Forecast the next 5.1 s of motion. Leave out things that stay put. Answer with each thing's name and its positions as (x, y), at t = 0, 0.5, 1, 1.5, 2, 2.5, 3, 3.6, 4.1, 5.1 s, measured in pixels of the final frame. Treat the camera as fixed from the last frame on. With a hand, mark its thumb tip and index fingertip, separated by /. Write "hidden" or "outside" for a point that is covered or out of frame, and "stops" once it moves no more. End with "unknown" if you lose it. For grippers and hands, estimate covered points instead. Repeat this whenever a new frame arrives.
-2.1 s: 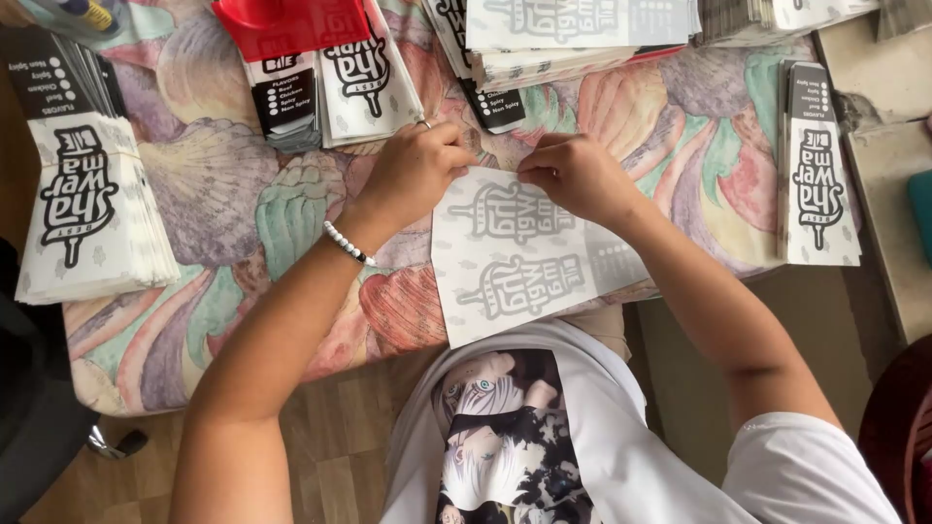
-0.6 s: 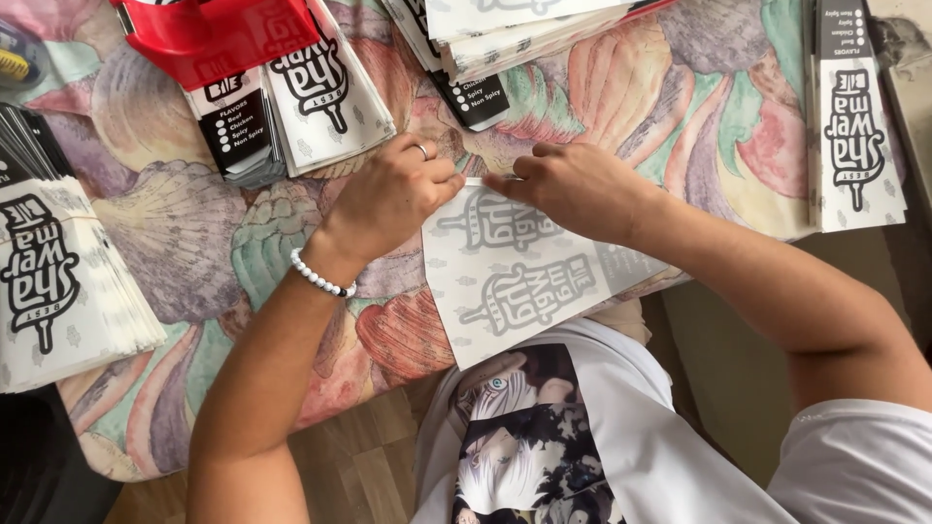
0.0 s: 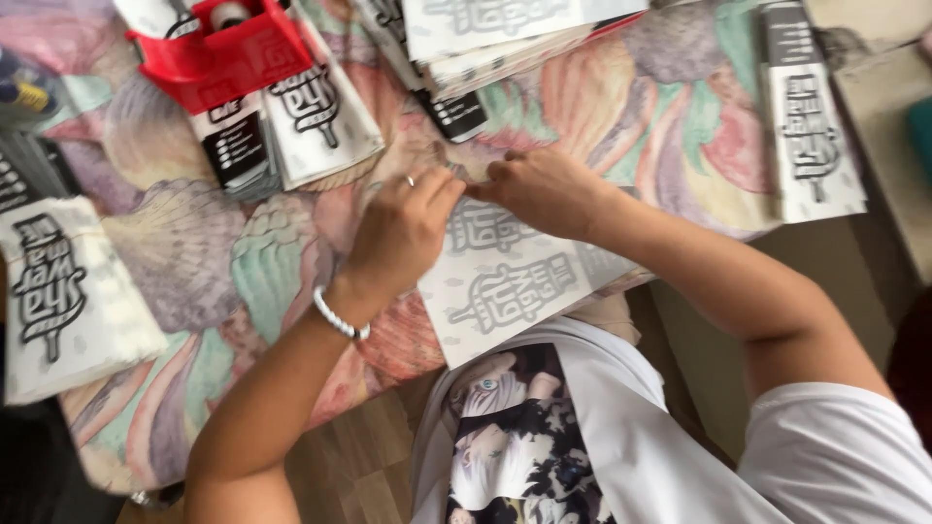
left hand: (446, 197)/(461, 181) (452, 226)/(468, 189) (447, 226)/(466, 188) (445, 226)/(474, 189) (453, 214)/(487, 193) (458, 209)/(495, 191) (462, 209)/(480, 188) (455, 206)/(483, 190) (416, 209)/(446, 190) (514, 228)/(513, 183)
right hand: (503, 192)/(484, 199) (563, 177)/(551, 190) (593, 186)/(574, 186) (590, 194)/(555, 186) (589, 189)/(532, 183) (623, 196)/(634, 201) (517, 213)/(500, 198) (524, 207)/(518, 206) (594, 204)/(592, 206) (609, 208)/(597, 197)

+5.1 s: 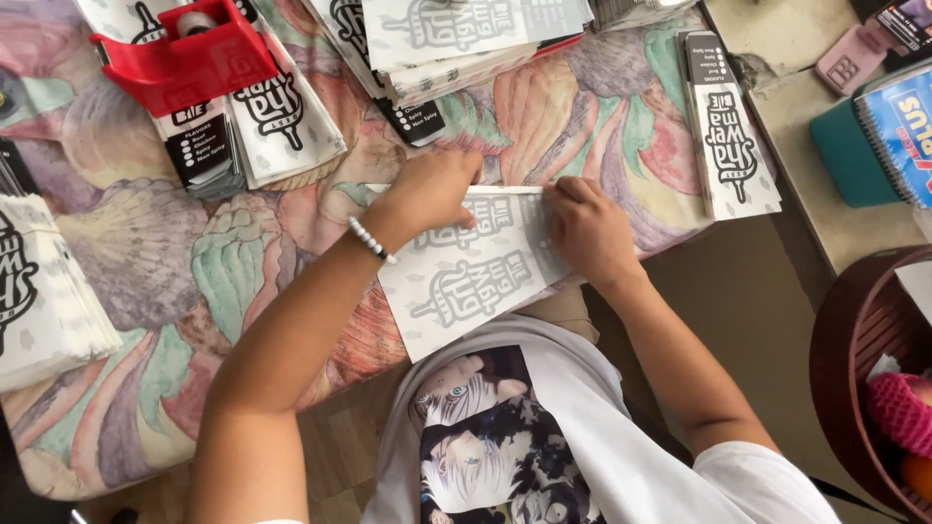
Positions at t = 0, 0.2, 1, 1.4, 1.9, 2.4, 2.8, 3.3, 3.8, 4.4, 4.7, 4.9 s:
printed shawarma paper wrapper: (469, 262) (489, 253) (498, 128) (503, 185) (482, 174) (490, 188) (499, 203) stops
left hand: (473, 229)/(471, 186) (480, 213)/(475, 196) (449, 225)/(458, 198) (415, 180)/(402, 147) (386, 175)/(390, 170) (412, 235)/(418, 236) (424, 256)/(419, 262) (420, 259)/(418, 261) (418, 262)/(417, 264) (421, 268)/(429, 257) (424, 271)/(427, 243) (421, 274)/(425, 244)
right hand: (559, 209)/(548, 198) (583, 187)/(616, 144) (580, 133)/(596, 155) (518, 125)/(517, 125) (479, 235)/(468, 240) (470, 258)/(458, 248) (463, 252)/(467, 252) (452, 244)/(453, 242) (462, 244)/(466, 245) (480, 247)/(476, 247) (511, 237)/(505, 239) (511, 239)/(505, 240)

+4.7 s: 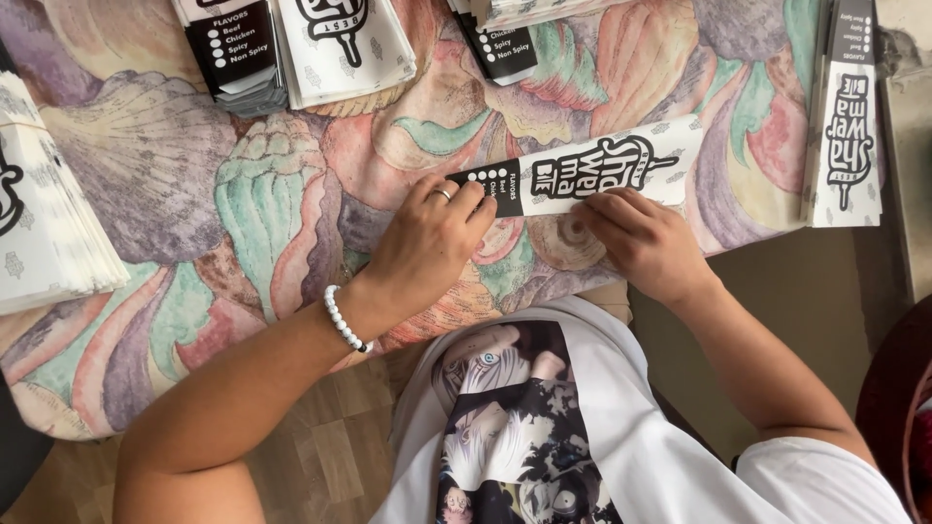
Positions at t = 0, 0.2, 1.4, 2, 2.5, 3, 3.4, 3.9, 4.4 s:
printed shawarma paper wrapper: (580, 173) (580, 170) (586, 174) (589, 180) (599, 178) (602, 167) (575, 168) (584, 177) (580, 174)
left hand: (479, 235)/(490, 203) (477, 238)/(489, 205) (472, 232)/(502, 218) (471, 235)/(518, 208) (479, 234)/(506, 218) (495, 217)/(515, 218) (495, 218)/(511, 215) (502, 229)/(532, 214) (469, 234)/(486, 199)
right hand: (594, 215)/(584, 215) (592, 217)/(583, 216) (651, 214)/(639, 208) (635, 216)/(627, 209) (640, 216)/(632, 210) (544, 182)/(536, 173) (593, 151)/(583, 146) (643, 205)/(627, 202) (675, 209)/(665, 209)

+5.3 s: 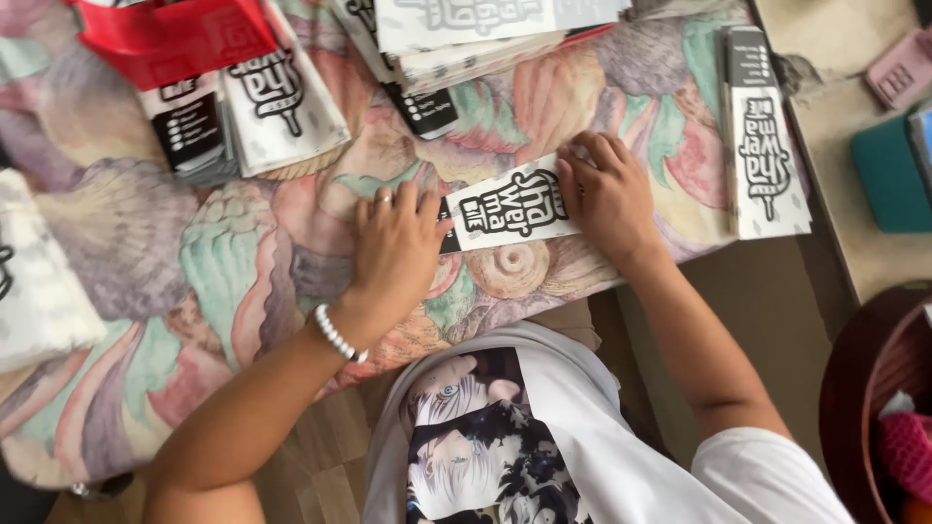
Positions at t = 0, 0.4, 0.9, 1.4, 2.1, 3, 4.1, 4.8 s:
printed shawarma paper wrapper: (502, 208) (514, 216) (559, 223) (630, 230) (774, 144) stops
printed shawarma wrapper sheets: (492, 17) (492, 17) (492, 17) (492, 17) (492, 17) outside outside outside
left hand: (447, 225)/(432, 199) (466, 197)/(462, 209) (454, 208)/(443, 222) (515, 167)/(491, 191) (422, 76)/(425, 53) (421, 62)/(410, 41) (413, 18)/outside outside
right hand: (557, 161)/(557, 153) (514, 196)/(520, 156) (728, 185)/(716, 169) (676, 205)/(680, 209) (578, 21)/outside outside (443, 9)/(427, 7) outside

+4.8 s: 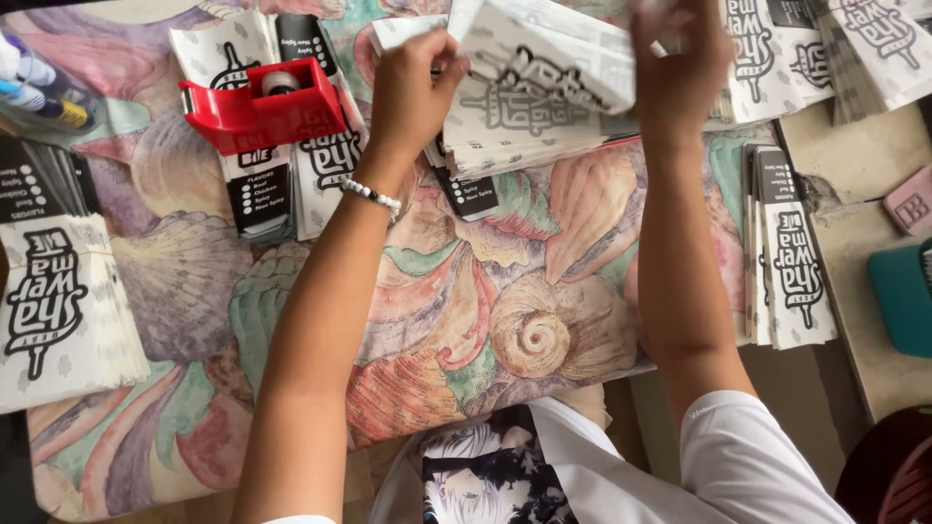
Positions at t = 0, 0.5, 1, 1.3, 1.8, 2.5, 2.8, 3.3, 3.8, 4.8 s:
printed shawarma wrapper sheets: (550, 61) outside (518, 198) (509, 198) (506, 219) (500, 207) (501, 211) (515, 215) (507, 224) (506, 292)
small white jar: (666, 32) (528, 66) (515, 90) stops
left hand: (469, 62)/(459, 70) (473, 7)/(458, 28) (409, 337)/(424, 256) (417, 263)/(394, 263) (412, 254)/(413, 237) (424, 262)/(425, 240) (423, 258)/(430, 240) (430, 260)/(439, 241) (427, 267)/(435, 239) (406, 387)/(448, 319)
right hand: (640, 5)/(660, 13) (496, 84)/(528, 43) (629, 179)/(618, 153) (597, 206)/(610, 191) (584, 238)/(606, 189) (581, 236)/(612, 182) (591, 227)/(619, 176) (578, 237)/(597, 197) (576, 238)/(596, 211) (542, 231)/(543, 234)

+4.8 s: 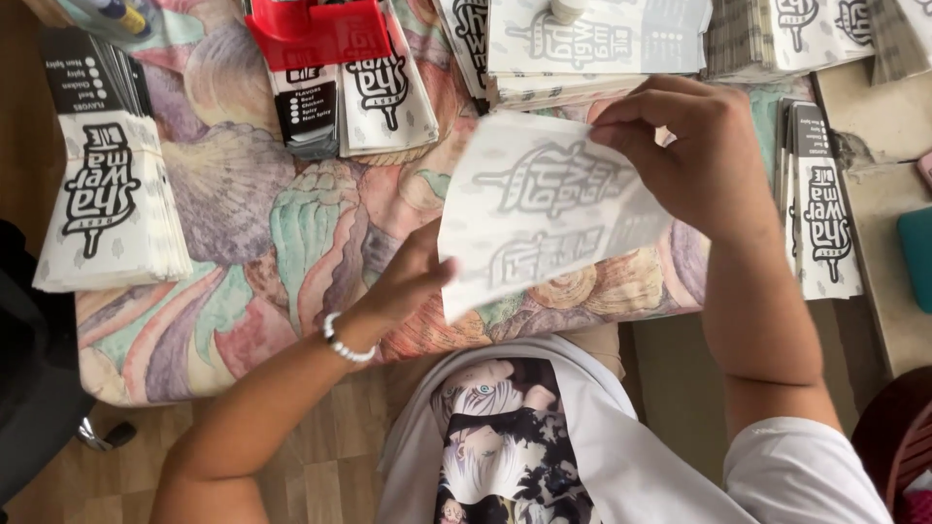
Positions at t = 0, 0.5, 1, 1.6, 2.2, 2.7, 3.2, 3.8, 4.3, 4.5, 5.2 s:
printed shawarma wrapper sheets: (546, 207) (531, 261) (531, 263) (531, 261) (529, 265) (528, 262) (539, 265) stops
left hand: (455, 267)/(492, 220) (461, 177)/(466, 170) (463, 178)/(464, 174) (455, 175)/(462, 183) (459, 173)/(461, 193) (421, 174)/(416, 182) (480, 210)/(498, 180) (482, 210)/(498, 182) (476, 213)/(513, 182) (484, 213)/(515, 192) (491, 209)/(525, 193)
right hand: (597, 124)/(598, 127) (524, 184)/(523, 183) (521, 184)/(524, 183) (537, 189)/(520, 185) (533, 199)/(509, 192) (531, 196)/(500, 188) (568, 194)/(562, 205) (623, 200)/(610, 200) (618, 209)/(591, 203) (621, 211)/(590, 203) (624, 217)/(611, 212)

